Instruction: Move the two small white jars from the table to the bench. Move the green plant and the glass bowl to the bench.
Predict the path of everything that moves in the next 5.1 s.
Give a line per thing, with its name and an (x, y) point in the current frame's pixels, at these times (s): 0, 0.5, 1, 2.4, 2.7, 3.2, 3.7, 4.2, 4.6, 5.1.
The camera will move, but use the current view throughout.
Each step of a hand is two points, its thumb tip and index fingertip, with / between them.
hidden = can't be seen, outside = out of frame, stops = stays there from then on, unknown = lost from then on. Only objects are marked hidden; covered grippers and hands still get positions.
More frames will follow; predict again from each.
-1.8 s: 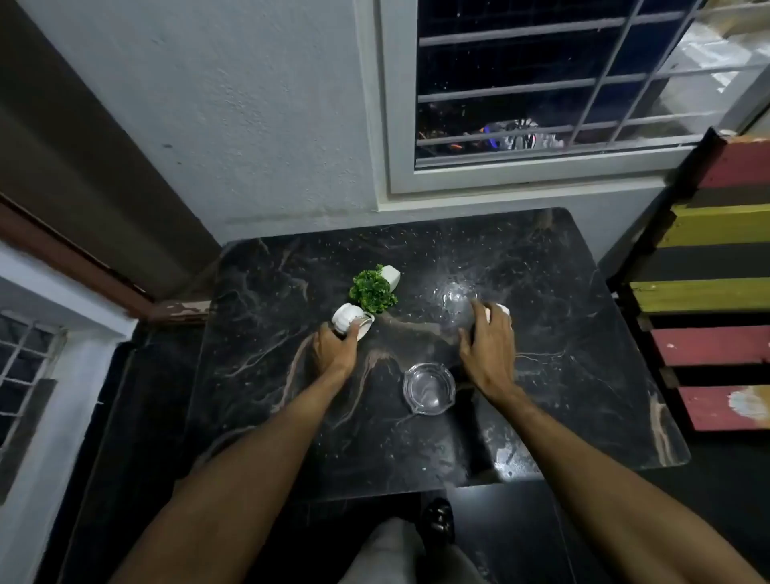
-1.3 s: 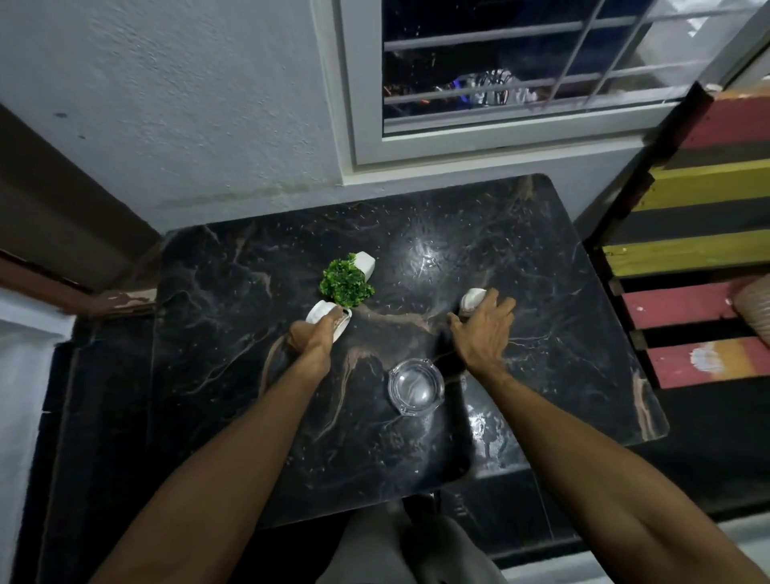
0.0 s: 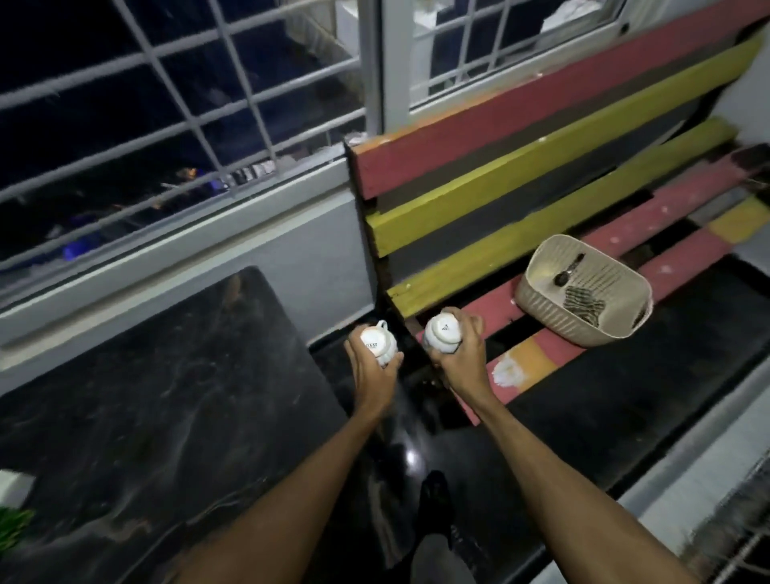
small white jar with handle: (379, 344) (442, 327) stops
small white jar with handle: (443, 332) (486, 319) stops
green plant in white pot: (11, 514) (11, 514) (11, 514) (11, 514) (11, 514) (5, 493) (96, 482) (411, 388) (492, 388) (498, 379)
clear glass bowl: outside outside outside outside outside outside (185, 503) (479, 392) (537, 377) (521, 368)
left hand: (400, 359)/(371, 333) (465, 334)/(435, 323) (467, 339)/(438, 327) outside outside (12, 512)/outside (90, 506)/(87, 465) (419, 407)/(410, 371) (498, 398)/(488, 389) (506, 384)/(491, 374)
right hand: (425, 343)/(442, 313) (485, 331)/(487, 306) (484, 336)/(481, 308) outside/(60, 561) outside/(85, 575) (114, 582)/(94, 570) (211, 498)/(211, 474) (505, 395)/(498, 381) (559, 383)/(553, 374) (539, 375)/(536, 364)

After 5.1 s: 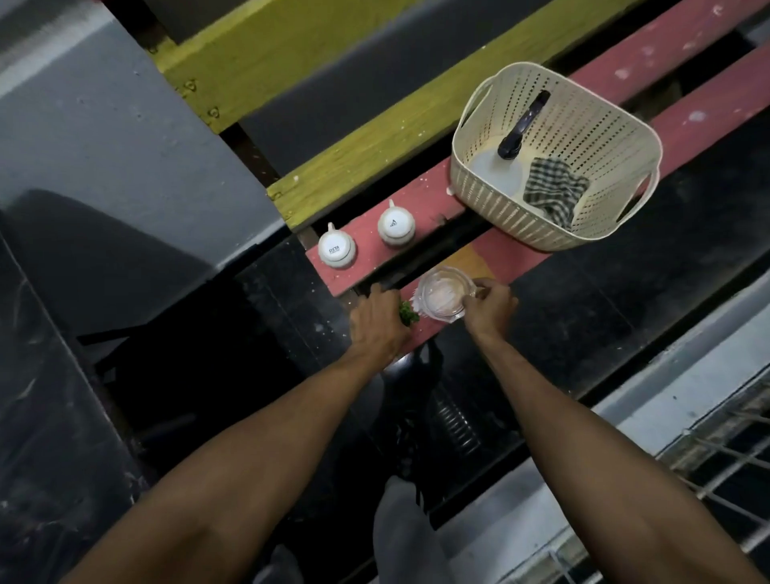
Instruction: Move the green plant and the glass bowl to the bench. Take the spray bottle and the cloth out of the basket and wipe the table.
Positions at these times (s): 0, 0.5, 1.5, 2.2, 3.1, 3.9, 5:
green plant in white pot: (407, 313) (408, 310) (393, 322) stops
white spray bottle with black nozzle: (504, 158) (504, 158) (504, 158) (511, 148) (241, 158) outside outside
checkered cloth: (555, 190) (555, 190) (555, 190) (553, 179) (424, 77) outside outside
left hand: (414, 322)/(397, 307) (419, 334)/(395, 286) (493, 224)/(441, 148) (526, 146)/(517, 138) (161, 12)/(199, 46) outside outside
right hand: (468, 303)/(467, 287) (457, 299)/(473, 287) (552, 227)/(574, 189) (531, 221)/(550, 169) (449, 95)/(439, 48) outside outside

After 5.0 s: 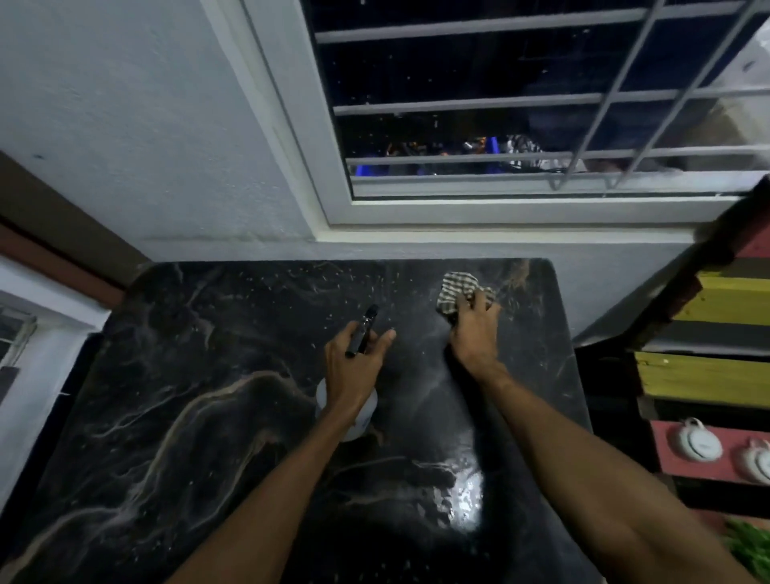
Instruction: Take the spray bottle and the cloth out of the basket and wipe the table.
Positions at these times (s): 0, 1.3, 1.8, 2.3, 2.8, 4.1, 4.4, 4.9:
white spray bottle with black nozzle: (351, 385) (336, 342) (425, 356) (331, 358) (156, 383) (4, 379) (29, 392) (97, 466)
checkered cloth: (461, 293) (485, 283) (530, 271) (394, 278) (330, 274) (137, 275) (216, 278) (266, 328)
left hand: (390, 334)/(376, 347) (387, 303)/(367, 316) (476, 306)/(454, 328) (371, 301)/(358, 318) (219, 317)/(195, 339) (67, 314)/(43, 334) (93, 327)/(74, 345) (162, 379)/(142, 408)
right hand: (462, 332)/(463, 302) (488, 326)/(486, 297) (536, 305)/(533, 281) (415, 305)/(401, 281) (332, 310)/(332, 287) (154, 301)/(144, 277) (226, 311)/(219, 280) (291, 356)/(276, 326)

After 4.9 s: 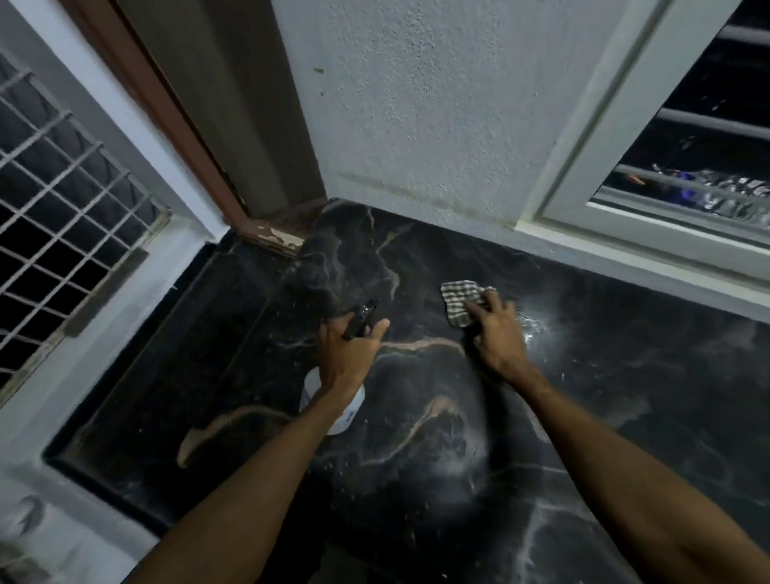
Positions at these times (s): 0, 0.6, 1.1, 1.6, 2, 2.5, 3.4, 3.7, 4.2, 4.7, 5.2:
white spray bottle with black nozzle: (337, 383) (256, 436) (200, 449) (187, 527) outside outside outside outside outside outside outside
checkered cloth: (462, 301) (319, 317) (283, 287) (275, 364) (347, 370) (284, 394) (392, 369) (438, 394) (391, 443) (449, 447) (530, 467)
left hand: (387, 320)/(373, 341) (291, 353)/(280, 380) (230, 366)/(216, 394) (216, 429)/(207, 453) (286, 499)/(286, 522) (248, 528)/(248, 560) (307, 497)/(308, 519) (364, 524)/(367, 555) (377, 561)/outside (401, 574)/outside (489, 538)/(478, 554)
right hand: (481, 337)/(470, 302) (353, 333)/(326, 311) (303, 322)/(287, 292) (305, 387)/(278, 360) (375, 407)/(354, 377) (319, 423)/(292, 397) (413, 412)/(394, 373) (464, 445)/(441, 400) (429, 476)/(396, 445) (484, 487)/(452, 449) (549, 522)/(529, 468)

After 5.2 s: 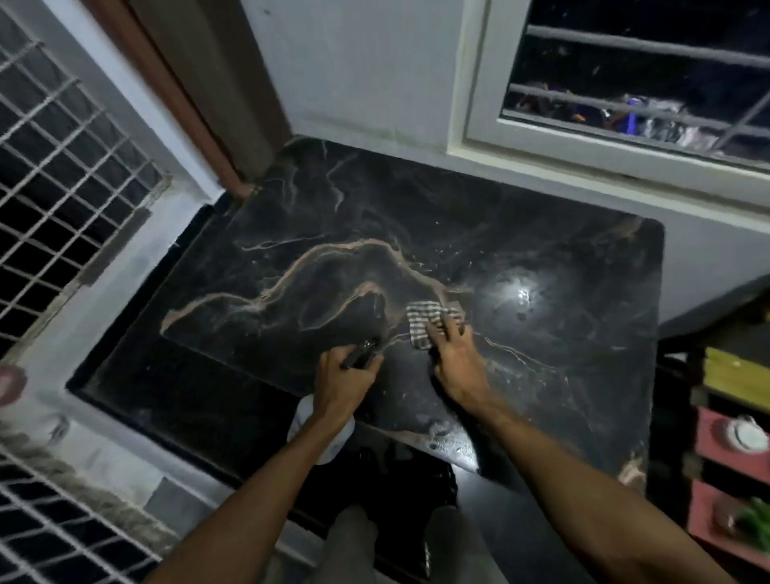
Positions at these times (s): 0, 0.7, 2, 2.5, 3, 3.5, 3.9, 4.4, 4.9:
white spray bottle with black nozzle: (326, 414) (274, 414) (447, 489) (363, 413) (263, 336) (212, 301) (190, 290) (300, 294) (373, 287)
checkered cloth: (430, 323) (376, 356) (582, 423) (500, 334) (368, 286) (318, 237) (252, 247) (461, 266) (473, 250)
left hand: (381, 356)/(372, 366) (335, 372)/(317, 383) (515, 438)/(494, 459) (419, 357)/(402, 375) (314, 290)/(297, 303) (259, 257)/(241, 267) (227, 243)/(217, 251) (355, 256)/(336, 263) (422, 245)/(408, 263)
right hand: (442, 362)/(429, 324) (372, 404)/(376, 356) (568, 477)/(572, 426) (493, 382)/(493, 345) (385, 318)/(374, 287) (321, 272)/(317, 241) (268, 275)/(251, 257) (459, 304)/(465, 277) (473, 281)/(475, 254)

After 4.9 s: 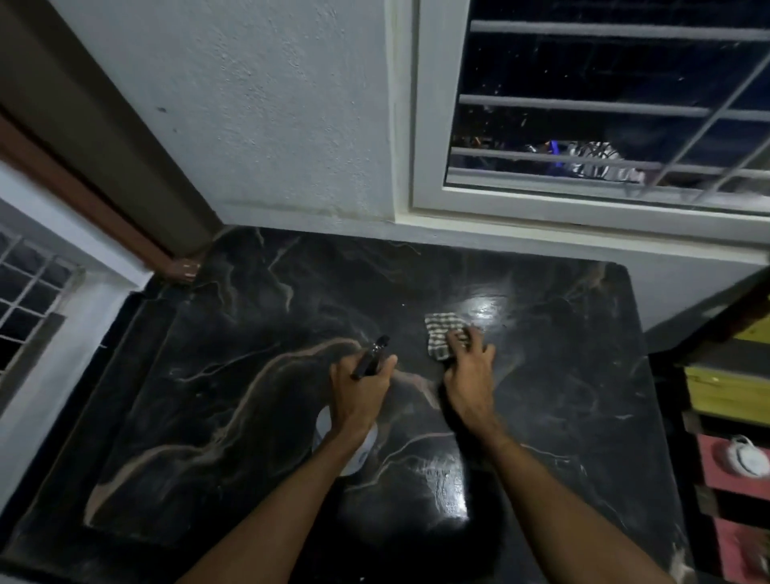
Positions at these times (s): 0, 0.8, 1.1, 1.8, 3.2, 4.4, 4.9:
white spray bottle with black nozzle: (349, 421) (173, 384) (137, 362) (136, 322) (319, 326) (410, 306) (510, 339)
checkered cloth: (446, 334) (258, 315) (234, 302) (268, 233) (410, 249) (523, 266) (596, 268)
left hand: (395, 354)/(384, 381) (217, 316)/(204, 339) (175, 293)/(175, 314) (170, 267)/(166, 285) (351, 271)/(344, 286) (448, 260)/(437, 275) (547, 293)/(539, 309)
right hand: (455, 370)/(449, 337) (277, 342)/(260, 310) (253, 331)/(237, 300) (271, 266)/(268, 235) (410, 283)/(409, 254) (526, 305)/(521, 269) (608, 299)/(595, 266)

